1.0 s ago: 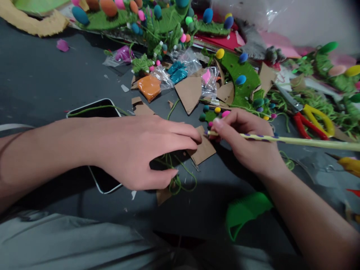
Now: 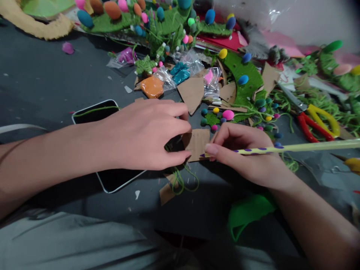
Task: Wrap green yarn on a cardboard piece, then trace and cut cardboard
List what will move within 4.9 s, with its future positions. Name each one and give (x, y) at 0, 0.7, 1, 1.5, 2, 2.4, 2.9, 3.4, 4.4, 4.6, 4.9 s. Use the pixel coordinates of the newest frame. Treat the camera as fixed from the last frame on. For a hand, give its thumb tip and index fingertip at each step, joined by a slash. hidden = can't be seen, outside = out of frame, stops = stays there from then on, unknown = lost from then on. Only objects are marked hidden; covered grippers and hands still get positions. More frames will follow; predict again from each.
yellow pencil with purple spots: (281, 149) (279, 136) (279, 136) (279, 136) (283, 135) (285, 135) (289, 141) (292, 141) (285, 143) stops
left hand: (188, 146)/(181, 140) (190, 155)/(178, 142) stops
right hand: (201, 149)/(220, 155) (193, 143)/(214, 152) (194, 143)/(216, 153) (196, 142)/(216, 154) (195, 145)/(217, 154) (200, 141)/(221, 154) (205, 142)/(220, 154) (206, 142)/(220, 155) (202, 143)/(218, 156) (204, 145)/(220, 158) (202, 142)/(217, 156)

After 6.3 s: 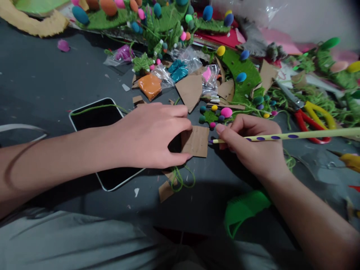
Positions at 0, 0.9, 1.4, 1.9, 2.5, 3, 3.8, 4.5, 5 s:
small brown cardboard piece: (195, 141) (190, 147) stops
yellow pencil with purple spots: (290, 136) (282, 131) (281, 130) (282, 133) (274, 130) (274, 130) (274, 129) (275, 133) (276, 134)
left hand: (188, 151)/(181, 138) (186, 156)/(194, 136) (185, 156)/(193, 136) (187, 157)/(194, 136) (184, 151)/(193, 140) (183, 151)/(199, 136) stops
right hand: (214, 125)/(229, 144) (202, 134)/(219, 149) (202, 133)/(217, 149) (199, 136)/(220, 151) (192, 144)/(211, 154) (193, 143)/(214, 154) (194, 143)/(214, 156) (199, 142)/(216, 157) (202, 140)/(219, 155)

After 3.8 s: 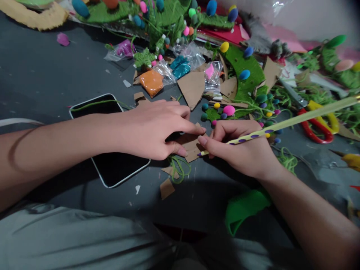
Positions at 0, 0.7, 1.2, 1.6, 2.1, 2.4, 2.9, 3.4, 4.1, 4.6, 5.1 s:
small brown cardboard piece: (190, 145) (191, 145) (192, 145) (192, 145) (191, 145) (192, 145) (195, 144) (197, 139) (193, 147) stops
yellow pencil with purple spots: (278, 127) (279, 131) (281, 133) (279, 133) (277, 134) (277, 134) (290, 131) (292, 131) (275, 140) stops
left hand: (185, 149)/(202, 134) (184, 149)/(201, 135) (185, 149)/(202, 134) (183, 148)/(202, 134) (184, 148)/(202, 134) (184, 148)/(202, 134) (180, 141)/(204, 137) (187, 145)/(192, 132) (188, 143)/(193, 137) (187, 148)/(194, 137) (187, 149)/(196, 135)
right hand: (196, 141)/(216, 154) (201, 140)/(218, 155) (204, 138)/(221, 153) (203, 139)/(221, 154) (199, 142)/(217, 155) (201, 141)/(219, 154) (215, 124)/(230, 143) (217, 124)/(235, 145) (198, 142)/(218, 155) stops

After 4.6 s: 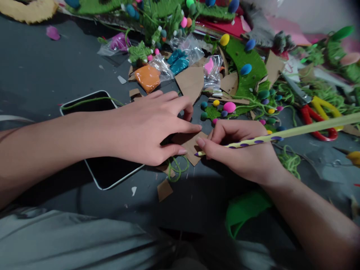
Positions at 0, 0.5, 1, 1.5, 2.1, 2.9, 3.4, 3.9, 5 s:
small brown cardboard piece: (192, 146) (192, 145) (192, 146) (192, 145) (192, 146) (195, 141) (218, 124) (246, 145) (222, 102)
yellow pencil with purple spots: (280, 136) (280, 136) (283, 135) (285, 133) (282, 134) (327, 152) (255, 113) stops
red and yellow handled scissors: (310, 106) (310, 106) (310, 106) (310, 106) (310, 106) (310, 106) (310, 106) (310, 106) outside
left hand: (185, 147)/(192, 135) (185, 148)/(195, 133) (184, 147)/(196, 132) (185, 149)/(199, 132) (185, 151)/(198, 133) (185, 148)/(188, 134) (221, 126)/(208, 77) (260, 169)/(232, 140) (223, 117)/(195, 125)
right hand: (196, 142)/(216, 155) (197, 143)/(216, 154) (199, 142)/(218, 154) (200, 138)/(219, 153) (198, 142)/(217, 154) (246, 102)/(250, 107) (305, 123)/(316, 79) (271, 162)/(240, 147) (350, 86)/outside

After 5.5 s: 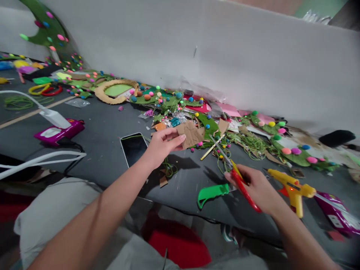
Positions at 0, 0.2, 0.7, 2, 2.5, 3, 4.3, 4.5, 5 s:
small brown cardboard piece: (190, 134) (191, 135) (193, 137) (191, 139) (190, 139) (183, 139) (190, 153) (189, 153) (188, 148)
red and yellow handled scissors: (236, 175) (231, 177) (229, 179) (226, 179) (227, 178) hidden (229, 189) (228, 187) (219, 178)
left hand: (188, 137)/(186, 135) (189, 138)/(188, 135) (192, 141)/(190, 139) (192, 142)/(189, 141) (190, 142)/(188, 140) (181, 138)/(182, 132) (191, 147)/(194, 144) (190, 147)/(194, 144) (189, 143)/(190, 140)
right hand: (223, 175)/(238, 183) (217, 180)/(233, 187) (214, 182)/(229, 188) stops

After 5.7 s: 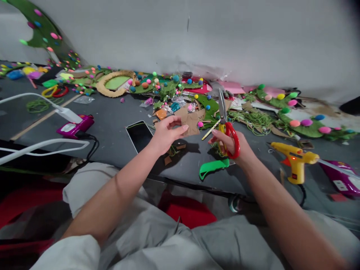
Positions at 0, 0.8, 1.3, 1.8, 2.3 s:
small brown cardboard piece: (190, 121) (179, 114) (181, 115) (180, 114) (171, 109)
red and yellow handled scissors: (225, 126) (208, 137) stops
left hand: (190, 126)/(184, 121) (183, 116)/(178, 110) (185, 118)/(181, 112) (183, 118)/(180, 111) (172, 112)/(166, 102)
right hand: (212, 128)/(213, 143) (195, 141)/(210, 148) (196, 140)/(210, 149) (195, 140)/(213, 149) (195, 145)/(212, 150)

